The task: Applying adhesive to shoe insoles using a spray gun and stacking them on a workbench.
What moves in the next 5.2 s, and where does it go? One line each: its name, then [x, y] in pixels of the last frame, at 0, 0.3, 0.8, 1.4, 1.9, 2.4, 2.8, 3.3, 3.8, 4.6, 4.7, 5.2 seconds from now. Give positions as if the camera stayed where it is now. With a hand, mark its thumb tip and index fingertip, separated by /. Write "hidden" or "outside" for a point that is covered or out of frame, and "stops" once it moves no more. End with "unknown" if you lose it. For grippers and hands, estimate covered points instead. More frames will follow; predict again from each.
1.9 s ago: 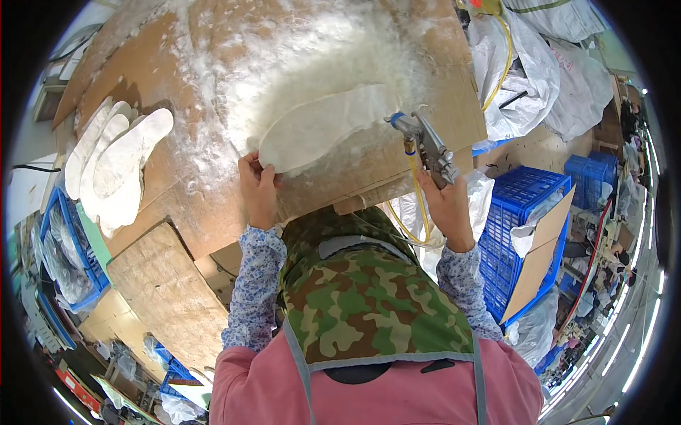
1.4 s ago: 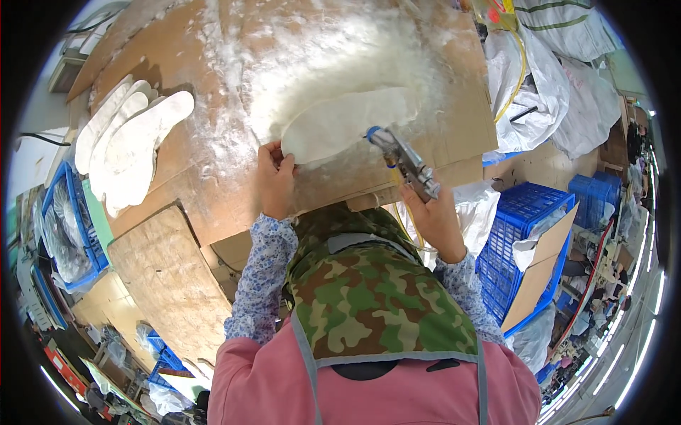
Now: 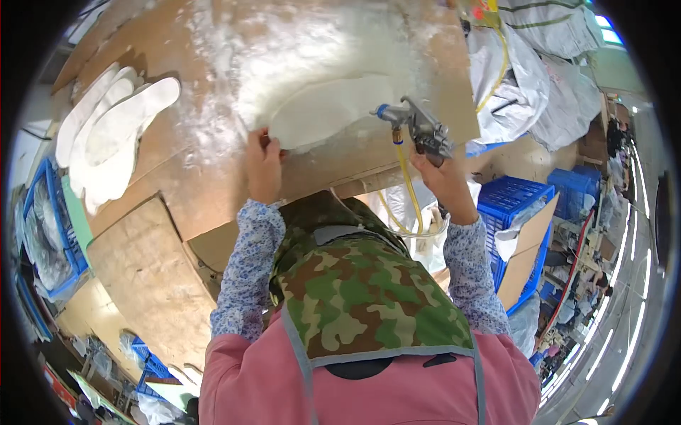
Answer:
metal spray gun with blue nozzle: [419, 125] [346, 159] [417, 117] [479, 116] [359, 137] [244, 215] [203, 299] [220, 306] [219, 304] [227, 308] [233, 304] [250, 281]
white fleece-backed insole: [330, 108] [330, 108] [330, 108] [332, 102] [173, 264] [222, 374] [263, 392] stops
left hand: [275, 141]/[270, 131] [277, 141]/[274, 131] [274, 141]/[271, 132] [273, 130]/[273, 117] [157, 302]/[144, 289] [243, 377]/[235, 376] [285, 396]/[279, 397] [290, 404]/[282, 405] [298, 404]/[296, 403] [257, 403]/[252, 404] [251, 402]/[245, 402] [224, 396]/[223, 399]
right hand: [415, 153]/[414, 152] [355, 187]/[355, 164] [409, 144]/[414, 130] [464, 143]/[455, 130] [369, 177]/[357, 158] [281, 243]/[268, 223] [244, 313]/[229, 296] [255, 321]/[246, 304] [250, 317]/[240, 304] [257, 323]/[253, 308] [260, 320]/[254, 303] [282, 297]/[276, 288]

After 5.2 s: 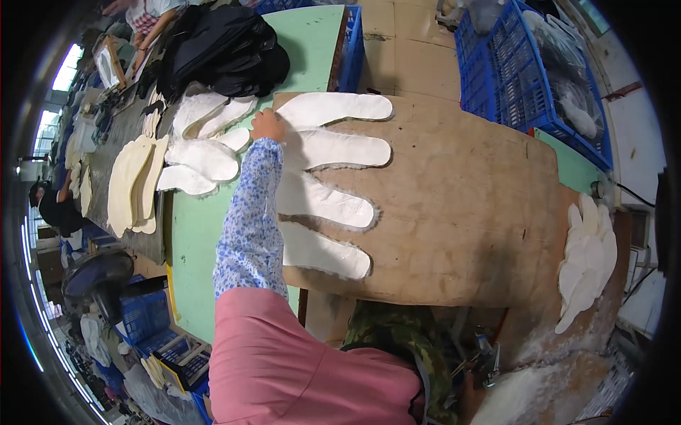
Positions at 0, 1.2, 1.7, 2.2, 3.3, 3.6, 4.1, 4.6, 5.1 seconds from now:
metal spray gun with blue nozzle: [487, 359] outside [472, 414] [473, 420] [477, 423] [499, 415] [513, 376] [511, 365] [497, 389]
white fleece-backed insole: [332, 107] [558, 366] [495, 367] [498, 370] [519, 361] [544, 300] [372, 111] [319, 107] [360, 129]
left hand: [277, 121]/[269, 113] [568, 364]/[578, 353] [497, 345]/[501, 339] [499, 347]/[505, 340] [520, 348]/[530, 337] [521, 265]/[527, 243] [321, 94]/[313, 76] [272, 118]/[268, 91] [493, 127]/[499, 123]
right hand: [469, 375]/[470, 368] outside [461, 419]/[468, 415] [464, 422]/[466, 421] outside/[465, 422] [482, 420]/[488, 412] [493, 387]/[492, 384] [487, 385]/[489, 377] [483, 393]/[487, 387]

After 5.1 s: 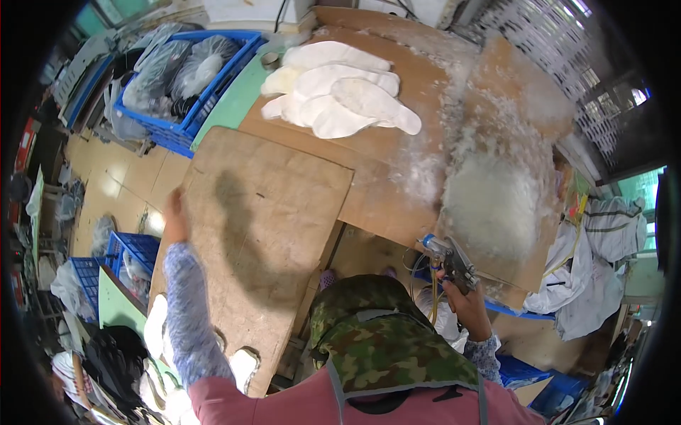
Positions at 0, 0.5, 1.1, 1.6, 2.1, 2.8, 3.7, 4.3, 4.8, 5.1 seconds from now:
metal spray gun with blue nozzle: [451, 260] [509, 294] [522, 295] [490, 266] [498, 263] [519, 268] [509, 264] [495, 260] [483, 265] [499, 263]
white fleece-backed insole: [375, 103] [382, 105] [515, 215] [480, 227] stops
left hand: [179, 200]/[178, 190] [335, 79]/[324, 74] [485, 192]/[478, 184] [442, 222]/[442, 216] [442, 223]/[441, 216] [440, 223]/[439, 215] [443, 222]/[442, 215] [444, 223]/[443, 216] [443, 224]/[442, 218] [449, 221]/[449, 218]
right hand: [445, 285]/[441, 275] [501, 311]/[501, 301] [515, 308]/[517, 298] [489, 282]/[492, 273] [495, 277]/[498, 271] [513, 278]/[517, 274] [504, 277]/[508, 273] [492, 275]/[497, 269] [483, 282]/[489, 271] [496, 279]/[498, 274]

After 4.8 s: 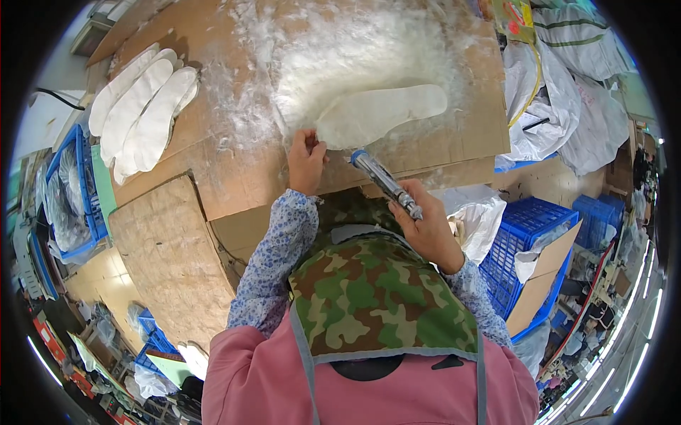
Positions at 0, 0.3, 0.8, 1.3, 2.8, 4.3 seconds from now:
metal spray gun with blue nozzle: [385, 183] [420, 159] [448, 137] [314, 147] [425, 200] [376, 168]
white fleece-backed insole: [379, 114] [375, 109] [143, 264] [161, 312] hidden [162, 315]
white fleece-backed insole: [162, 117] [162, 117] [162, 117] [162, 117] [226, 55] [370, 115]
left hand: [322, 142]/[319, 134] [322, 138]/[322, 133] [159, 251]/[153, 241] [174, 340]/[171, 336] [192, 45]/[205, 32] [315, 147]/[310, 135]
right hand: [396, 207]/[398, 188] [422, 186]/[425, 174] [451, 175]/[441, 152] [336, 181]/[348, 188] [418, 228]/[419, 210] [385, 192]/[387, 176]

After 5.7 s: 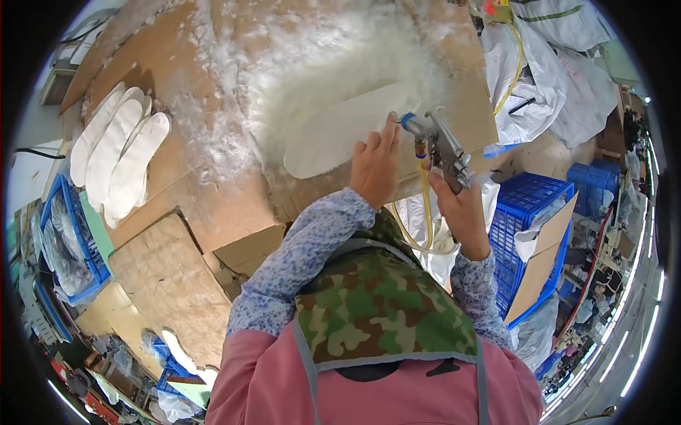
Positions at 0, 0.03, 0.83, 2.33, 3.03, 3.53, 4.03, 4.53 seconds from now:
metal spray gun with blue nozzle: [441, 147] [439, 147] [427, 152] [405, 157] [411, 155] [450, 137] [330, 153] [305, 190]
white fleece-backed insole: [346, 130] [346, 130] [347, 131] [352, 130] [349, 127] [230, 181] [188, 319] [196, 341]
left hand: [384, 162]/[392, 133] [391, 160]/[398, 132] [394, 171]/[393, 150] [400, 177]/[398, 175] [297, 165]/[287, 149] [197, 226]/[189, 199] [201, 343]/[193, 338] [202, 367]/[198, 370]
right hand: [432, 179]/[430, 165] [431, 181]/[429, 166] [428, 176]/[432, 163] [405, 187]/[408, 178] [410, 187]/[414, 177] [453, 174]/[442, 156] [352, 188]/[342, 163] [327, 228]/[321, 210]

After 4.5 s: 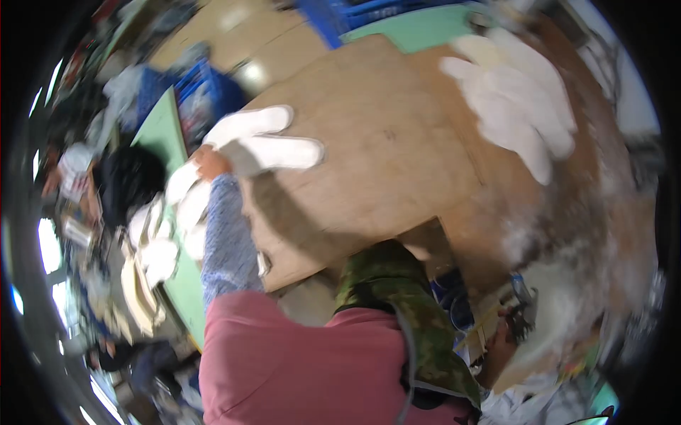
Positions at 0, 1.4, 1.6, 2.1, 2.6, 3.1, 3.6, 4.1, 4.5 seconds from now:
metal spray gun with blue nozzle: [521, 306] [490, 365] [501, 352] [504, 349] [498, 333] [505, 335] [512, 342] [516, 347] [524, 354]
white fleece-backed insole: [271, 153] [287, 158] stops
white fleece-backed insole: [509, 125] [509, 290] stops
left hand: [214, 153]/[209, 148] [502, 280]/[508, 270] [489, 274]/[498, 261] [496, 265]/[505, 253] [490, 273]/[502, 260] [492, 274]/[504, 265] stops
right hand: [501, 322]/[504, 312] [476, 373]/[485, 367] [490, 361]/[497, 356] [492, 358]/[497, 352] [489, 345]/[497, 338] [495, 346]/[501, 342] [503, 350]/[507, 348] [506, 354]/[509, 352] [515, 358]/[517, 357]

